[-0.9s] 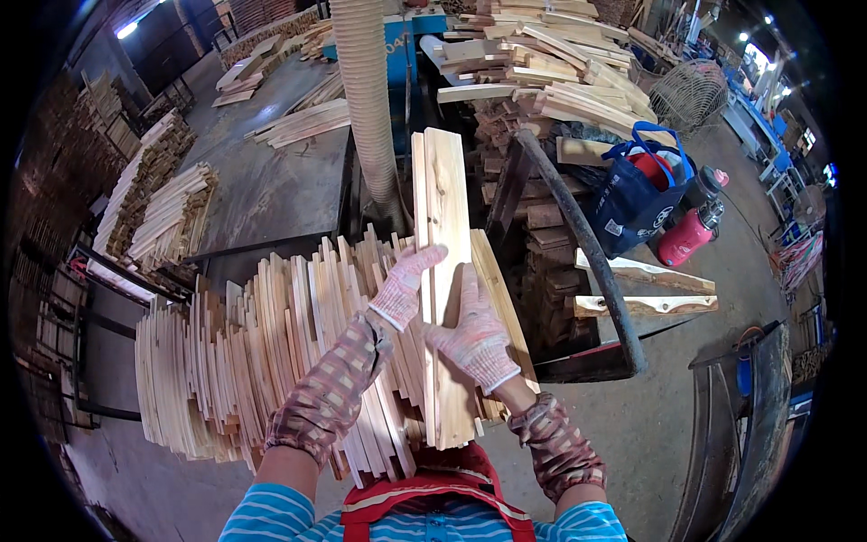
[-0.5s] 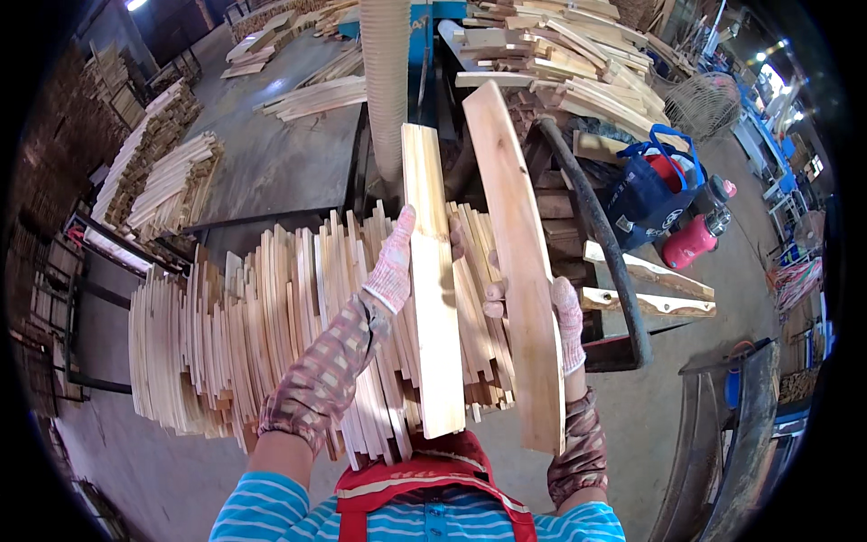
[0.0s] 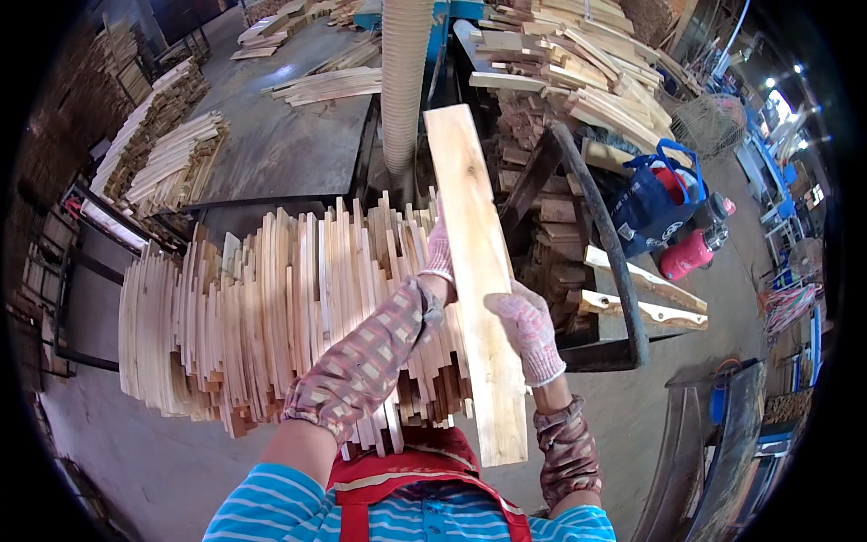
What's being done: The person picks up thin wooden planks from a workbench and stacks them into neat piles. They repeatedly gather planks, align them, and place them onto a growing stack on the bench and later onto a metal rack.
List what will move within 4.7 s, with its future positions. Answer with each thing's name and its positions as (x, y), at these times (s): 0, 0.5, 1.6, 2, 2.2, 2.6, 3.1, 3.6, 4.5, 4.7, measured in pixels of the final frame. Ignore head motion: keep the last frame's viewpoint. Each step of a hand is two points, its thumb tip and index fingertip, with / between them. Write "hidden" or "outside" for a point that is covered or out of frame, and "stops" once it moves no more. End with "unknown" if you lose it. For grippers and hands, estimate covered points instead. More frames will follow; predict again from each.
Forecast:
wide pale wooden plank with a knot: (481, 282) (516, 276) (501, 286) (497, 281) (509, 270) (522, 286) hidden hidden hidden hidden
bundle of thin pale planks: (396, 312) (396, 312) (385, 302) (401, 302) (410, 294) (420, 302) hidden hidden hidden hidden
left hand: (445, 205)/(473, 216) (399, 235)/(391, 220) (300, 319)/(304, 305) (316, 323)/(311, 303) (331, 304)/(333, 290) (346, 289)/(330, 272) (548, 319)/(538, 298) (648, 367)/(640, 358) (731, 457)/(728, 457) (696, 503)/(693, 502)
right hand: (502, 301)/(492, 280) (526, 299)/(535, 261) (494, 293)/(503, 280) (494, 293)/(500, 280) (508, 285)/(520, 291) (493, 311)/(506, 293) (488, 421)/(483, 416) (611, 436)/(607, 424) (668, 489)/(659, 488) (663, 510)/(660, 508)

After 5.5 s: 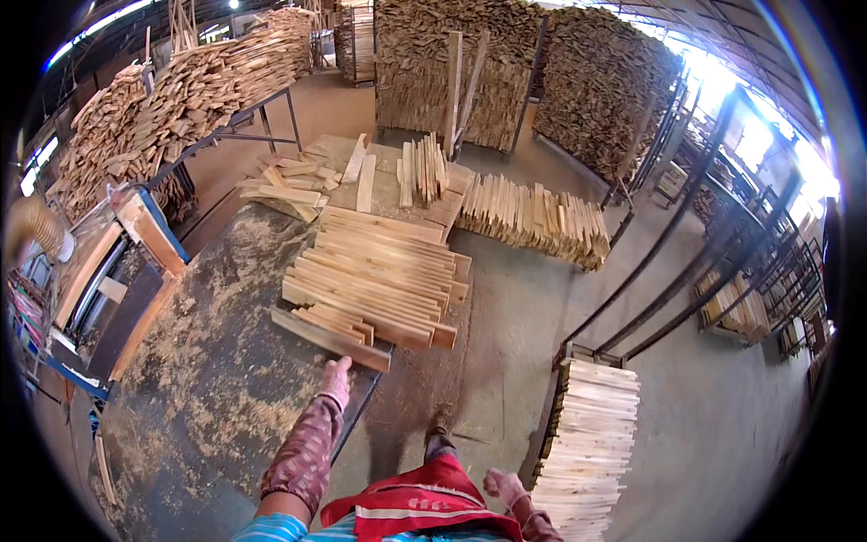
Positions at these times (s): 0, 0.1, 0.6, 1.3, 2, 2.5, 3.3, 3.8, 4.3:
bundle of thin tan planks: (373, 285) (373, 285) (355, 275) (362, 283) (352, 285) (334, 307) (355, 298) (378, 258) (466, 188)
left hand: (345, 360)/(345, 364) (342, 339)/(333, 348) (339, 340)/(318, 364) (329, 362)/(318, 378) (341, 343)/(327, 361) (326, 370)/(318, 384) (301, 361)/(311, 366) (310, 309)/(311, 321) (398, 202)/(389, 212)
right hand: (492, 468)/(486, 477) (493, 426)/(493, 430) (408, 239)/(415, 232) (395, 249)/(402, 248) (396, 247)/(397, 250) (372, 273)/(378, 266) (367, 283)/(374, 278) (403, 248)/(408, 249) (499, 195)/(496, 204)

